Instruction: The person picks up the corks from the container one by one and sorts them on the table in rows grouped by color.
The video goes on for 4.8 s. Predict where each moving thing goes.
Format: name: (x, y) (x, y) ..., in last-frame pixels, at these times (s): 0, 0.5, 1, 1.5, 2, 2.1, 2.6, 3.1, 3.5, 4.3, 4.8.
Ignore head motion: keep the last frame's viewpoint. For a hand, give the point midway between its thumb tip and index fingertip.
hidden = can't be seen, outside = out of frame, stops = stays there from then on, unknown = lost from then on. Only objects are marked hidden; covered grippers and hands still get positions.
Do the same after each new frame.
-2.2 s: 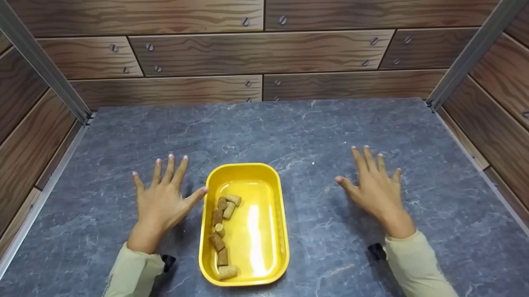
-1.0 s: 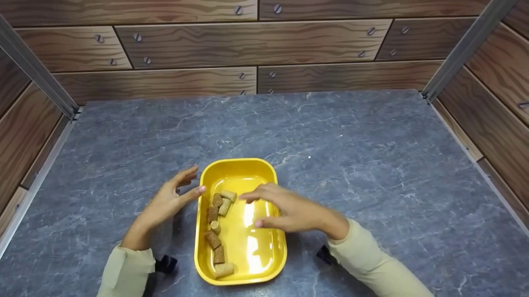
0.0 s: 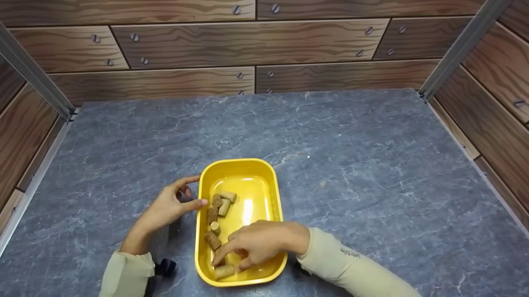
light tan cork: (224, 271) (225, 271) (226, 271) (224, 265) (236, 238) (240, 232) (293, 184) (309, 174) (304, 186) stops
right hand: (236, 268) (233, 271) (234, 270) (234, 264) (246, 239) (252, 233) (302, 191) (316, 180) (311, 191) (310, 191) (296, 186)

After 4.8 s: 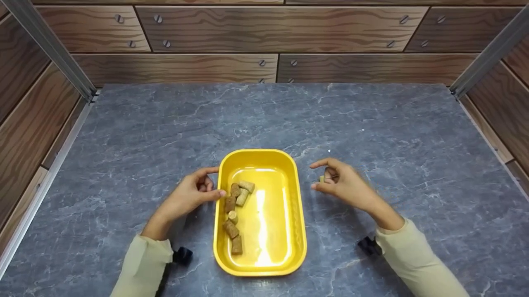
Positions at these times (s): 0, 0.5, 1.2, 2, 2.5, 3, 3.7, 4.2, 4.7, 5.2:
brown cork: (237, 245) (237, 245) (237, 245) (232, 250) (233, 251) (239, 247) (311, 209) (332, 210) (335, 220) (332, 228)
right hand: (316, 180) (280, 205) (253, 240) (247, 252) (247, 254) (252, 250) (321, 213) (341, 214) (342, 224) (340, 231)

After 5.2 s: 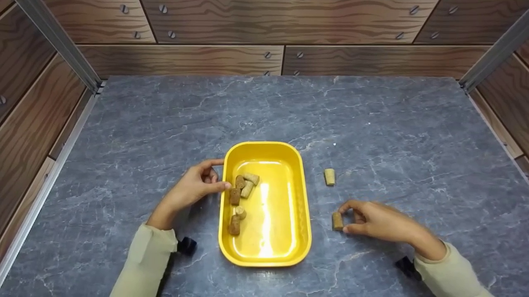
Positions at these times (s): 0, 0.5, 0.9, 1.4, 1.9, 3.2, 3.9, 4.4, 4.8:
right hand: (345, 224) (343, 226) (345, 217) (320, 207) (282, 209) (242, 223) (242, 228) (241, 229) (245, 227)

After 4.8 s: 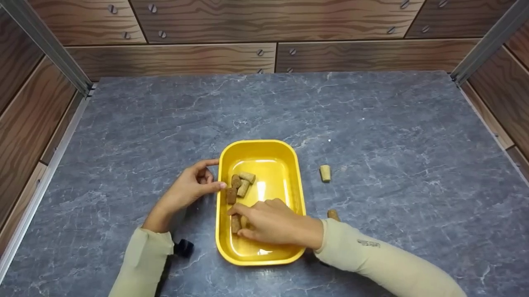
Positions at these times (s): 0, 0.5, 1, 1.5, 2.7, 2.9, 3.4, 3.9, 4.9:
brown cork: (236, 224) (250, 216) (291, 193) (336, 189) (355, 213) stops
right hand: (242, 226) (257, 219) (297, 199) (337, 193) (357, 215) (357, 217) (358, 217) (359, 218) (366, 205)

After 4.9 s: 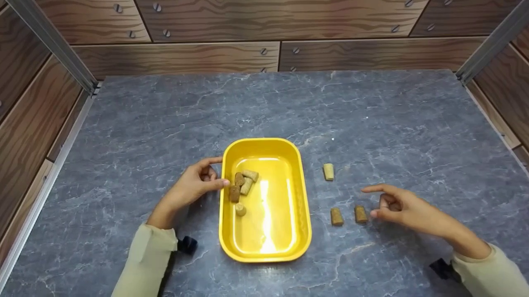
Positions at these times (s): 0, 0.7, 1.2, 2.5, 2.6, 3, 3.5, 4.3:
right hand: (369, 204) (326, 191) (277, 198) (246, 212) stops

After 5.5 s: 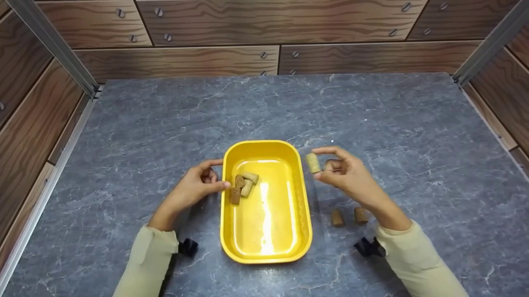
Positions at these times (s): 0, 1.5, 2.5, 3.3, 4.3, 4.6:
light tan cork: (313, 163) (352, 172) stops
right hand: (321, 168) (357, 176) (356, 176) (355, 165) (291, 161) (272, 164)

